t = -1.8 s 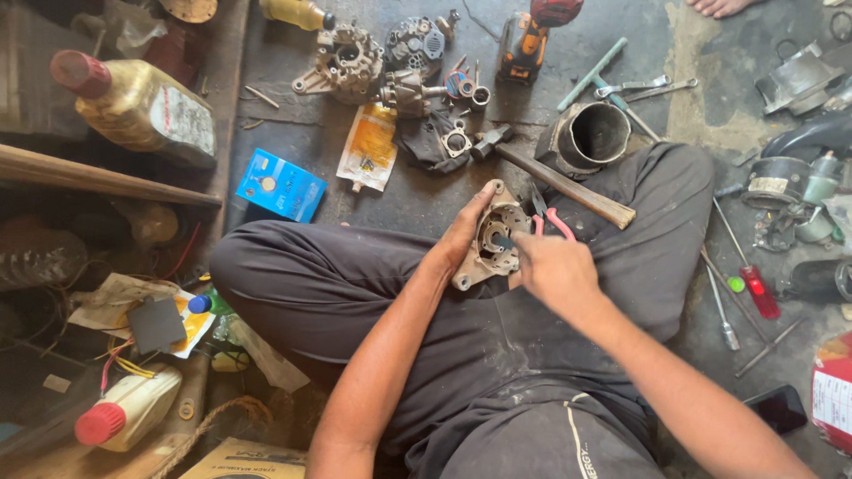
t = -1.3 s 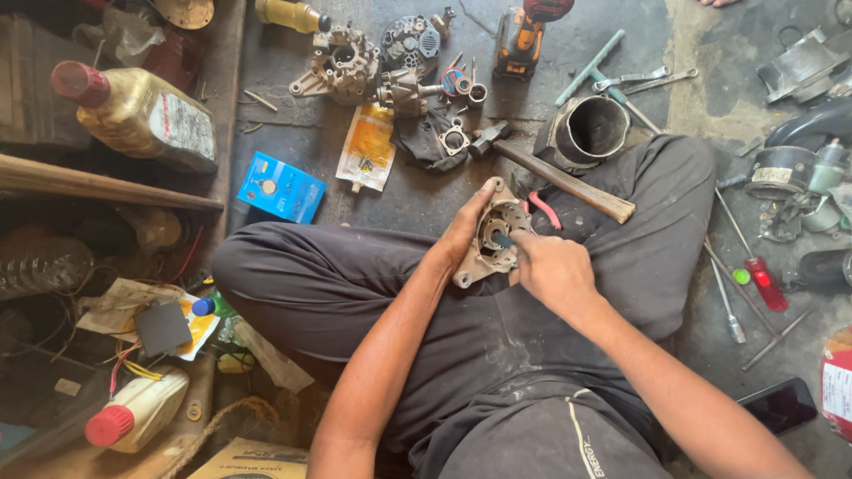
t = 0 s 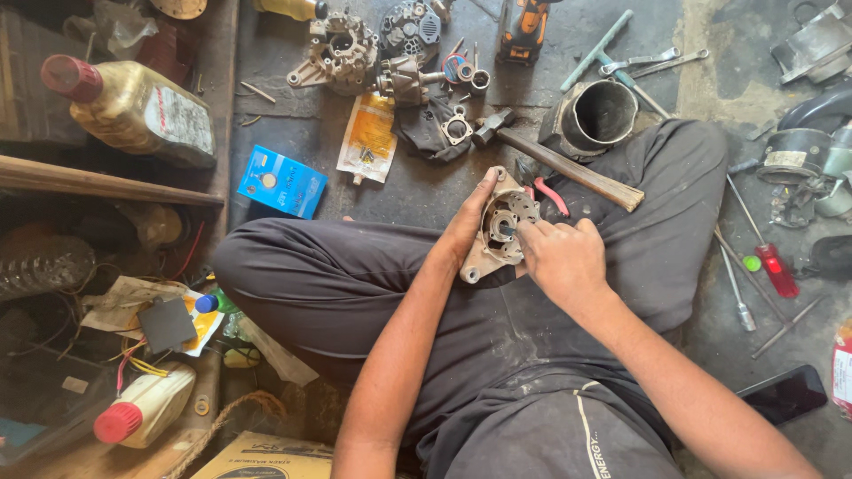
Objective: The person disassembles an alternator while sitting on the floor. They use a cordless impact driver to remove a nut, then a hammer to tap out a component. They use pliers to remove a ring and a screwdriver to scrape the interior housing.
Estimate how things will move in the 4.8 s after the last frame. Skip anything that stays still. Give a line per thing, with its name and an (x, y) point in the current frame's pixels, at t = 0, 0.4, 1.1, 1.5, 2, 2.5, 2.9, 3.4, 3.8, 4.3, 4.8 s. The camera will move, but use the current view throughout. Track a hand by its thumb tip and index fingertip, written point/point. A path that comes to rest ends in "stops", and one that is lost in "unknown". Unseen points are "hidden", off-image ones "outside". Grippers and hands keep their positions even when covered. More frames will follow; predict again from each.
flat blue scraping tool: (513, 232) (514, 232) (558, 246) (602, 209) (582, 195) (530, 223) (534, 225) stops
small metal spacer ring: hidden hidden hidden (586, 172) (528, 167) (473, 163) stops
left hand: (491, 170)/(526, 193) (497, 173)/(529, 193) (476, 167)/(532, 186) (462, 167)/(534, 183) (450, 164)/(520, 171) (461, 170)/(526, 175) (469, 174)/(532, 180) (488, 179)/(540, 186) (491, 180)/(535, 189) stops
right hand: (522, 240)/(524, 234) (520, 229)/(525, 226) (555, 228)/(545, 235) (603, 184)/(594, 190) (580, 207)/(592, 181) (538, 234)/(537, 214) (539, 236)/(537, 221) (549, 234)/(544, 213) stops

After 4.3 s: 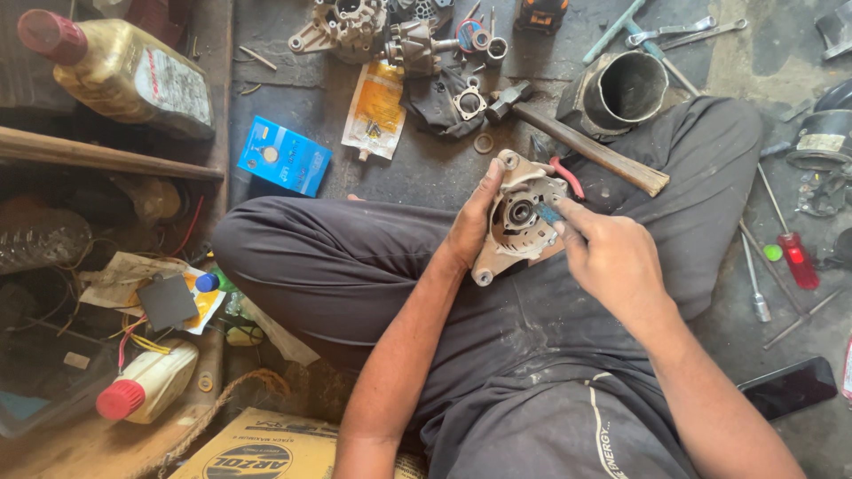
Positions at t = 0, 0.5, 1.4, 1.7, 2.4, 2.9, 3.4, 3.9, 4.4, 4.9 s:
left hand: (497, 164)/(545, 172) (493, 161)/(542, 171) (496, 162)/(542, 168) (501, 167)/(542, 173) (476, 157)/(537, 161) (475, 156)/(542, 161) (487, 159)/(548, 164) (494, 163)/(550, 168) (500, 165)/(549, 168) (488, 159)/(550, 164)
right hand: (560, 228)/(558, 205) (558, 226)/(555, 204) (550, 209)/(554, 200) (548, 213)/(552, 202) (560, 211)/(563, 199) (552, 216)/(550, 201) (557, 212)/(553, 203) (554, 212)/(550, 205) (558, 218)/(547, 212) (568, 213)/(554, 199)

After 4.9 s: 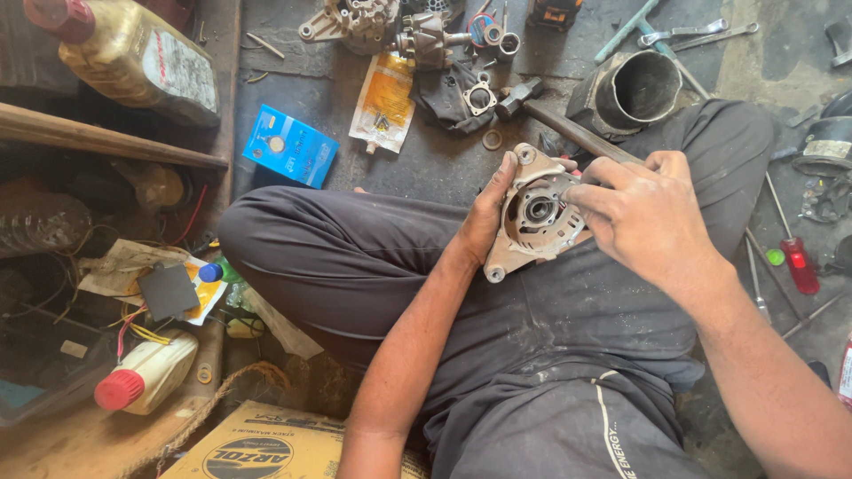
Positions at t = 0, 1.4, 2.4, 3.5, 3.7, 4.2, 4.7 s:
silver alternator end housing: (538, 212) (534, 205) (523, 196) (538, 203) (538, 206) (527, 201) (520, 195)
flat blue scraping tool: hidden (540, 200) (545, 201) (557, 219) (560, 229) (529, 200) (605, 236)
left hand: (506, 153)/(567, 162) (498, 153)/(559, 155) (478, 151)/(532, 141) (537, 191)/(566, 166) (529, 181)/(565, 167) (491, 156)/(535, 146) (454, 146)/(533, 135)
right hand: (585, 212)/(571, 197) (550, 217)/(551, 194) (529, 204)/(541, 182) (555, 201)/(557, 216) (548, 206)/(540, 214) (528, 201)/(517, 210) (594, 201)/(588, 192)

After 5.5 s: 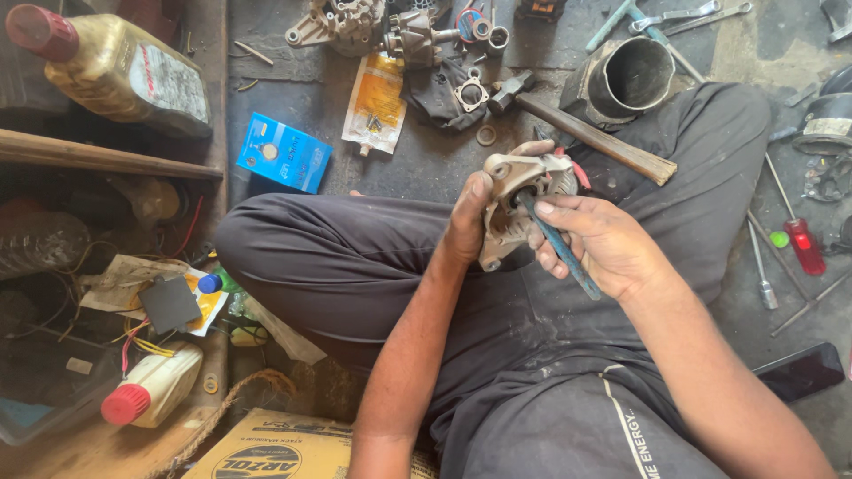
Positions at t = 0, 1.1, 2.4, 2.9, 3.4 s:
silver alternator end housing: (522, 200) (527, 201) (531, 213) (504, 199) (509, 192)
flat blue scraping tool: (559, 245) (537, 220) (556, 266) (632, 224) hidden
left hand: (479, 178)/(548, 154) (493, 156)/(548, 151) (542, 198)/(562, 187) (442, 141)/(514, 143) (450, 144)/(518, 132)
right hand: (544, 205)/(535, 217) (536, 202)/(524, 212) (537, 215)/(531, 222) (640, 181)/(618, 181) (646, 197)/(668, 170)

